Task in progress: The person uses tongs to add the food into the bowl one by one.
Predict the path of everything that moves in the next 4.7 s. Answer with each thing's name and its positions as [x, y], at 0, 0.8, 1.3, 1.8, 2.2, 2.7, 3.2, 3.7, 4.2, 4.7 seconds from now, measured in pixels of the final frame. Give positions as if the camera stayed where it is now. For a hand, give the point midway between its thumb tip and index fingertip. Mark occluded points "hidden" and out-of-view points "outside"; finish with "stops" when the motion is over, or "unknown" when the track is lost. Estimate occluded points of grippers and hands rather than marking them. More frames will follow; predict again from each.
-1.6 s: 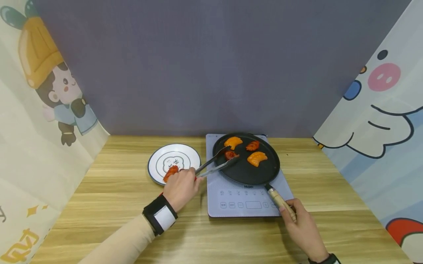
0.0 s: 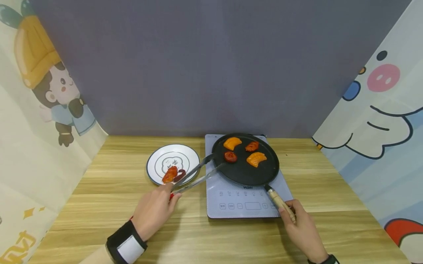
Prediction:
metal tongs with red handle: [181, 186] [156, 191] [149, 195] [146, 196] [148, 195] [149, 194] [149, 193] [151, 191] [157, 187] [165, 182]
dark purple octopus tentacle: [181, 174] [181, 174] [181, 174] [180, 173] [181, 172] [182, 172] [183, 169] [184, 168] [190, 163] [197, 157]
left hand: [177, 195] [151, 203] [144, 207] [143, 206] [145, 205] [146, 203] [146, 202] [148, 201] [153, 196] [161, 191]

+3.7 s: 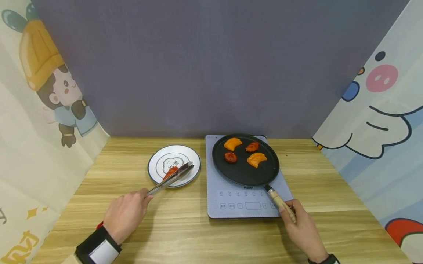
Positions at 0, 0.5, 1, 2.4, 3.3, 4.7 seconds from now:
metal tongs with red handle: [152, 191] [158, 187] [166, 182] [208, 180] [220, 183] [224, 182]
dark purple octopus tentacle: [184, 168] [190, 163] [198, 157] [242, 162] [253, 170] [257, 170]
left hand: [149, 200] [154, 196] [162, 191] [205, 189] [217, 190] [223, 189]

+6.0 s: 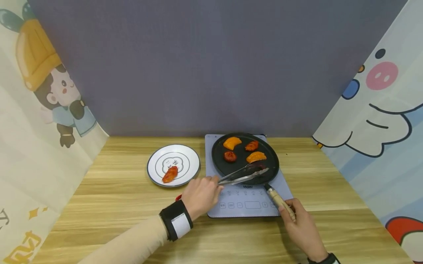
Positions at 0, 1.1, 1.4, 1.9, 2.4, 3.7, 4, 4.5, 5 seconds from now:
metal tongs with red handle: [222, 182] [199, 189] [189, 191] [177, 196] [164, 195] [139, 190] [138, 191] [137, 188] [138, 185]
long red-orange chicken wing: [171, 175] [171, 175] [171, 175] [171, 175] [171, 175] [170, 173] [168, 171] [167, 168] [167, 165]
left hand: [220, 189] [196, 197] [188, 199] [177, 200] [163, 201] [135, 202] [133, 202] [134, 198] [134, 193]

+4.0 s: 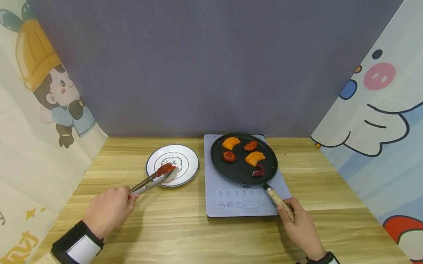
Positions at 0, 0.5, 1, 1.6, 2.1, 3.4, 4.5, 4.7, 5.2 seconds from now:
metal tongs with red handle: [136, 191] [135, 188] [137, 185] [139, 187] [140, 187] [140, 187] [152, 185] [155, 185] [166, 183]
long red-orange chicken wing: [167, 171] [166, 168] [166, 164] [169, 167] [170, 169] [171, 169] [185, 165] [189, 165] [200, 162]
left hand: [132, 202] [133, 198] [133, 193] [135, 195] [136, 195] [135, 197] [147, 192] [150, 192] [162, 191]

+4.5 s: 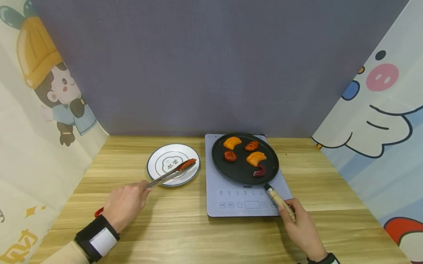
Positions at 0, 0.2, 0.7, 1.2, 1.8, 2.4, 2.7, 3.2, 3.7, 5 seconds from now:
metal tongs with red handle: [153, 184] [156, 184] [167, 183] [186, 181] [198, 180] stops
long red-orange chicken wing: [186, 165] [190, 164] [201, 162] [222, 162] [233, 165] [235, 165] [235, 164] [233, 164] [235, 166] [236, 168]
left hand: [148, 191] [151, 192] [163, 191] [182, 189] [193, 188] [197, 187] stops

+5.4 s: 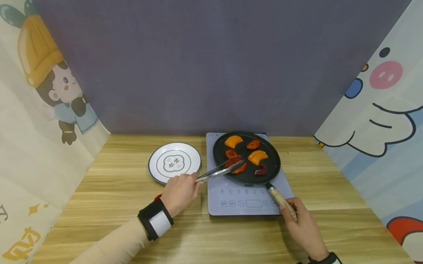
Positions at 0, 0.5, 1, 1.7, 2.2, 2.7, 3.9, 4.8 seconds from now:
metal tongs with red handle: [202, 177] [199, 177] [188, 180] [171, 182] [157, 185] [144, 191] [130, 189] [130, 188]
left hand: [200, 185] [196, 185] [186, 188] [167, 192] [153, 195] [141, 199] [125, 199] [124, 200]

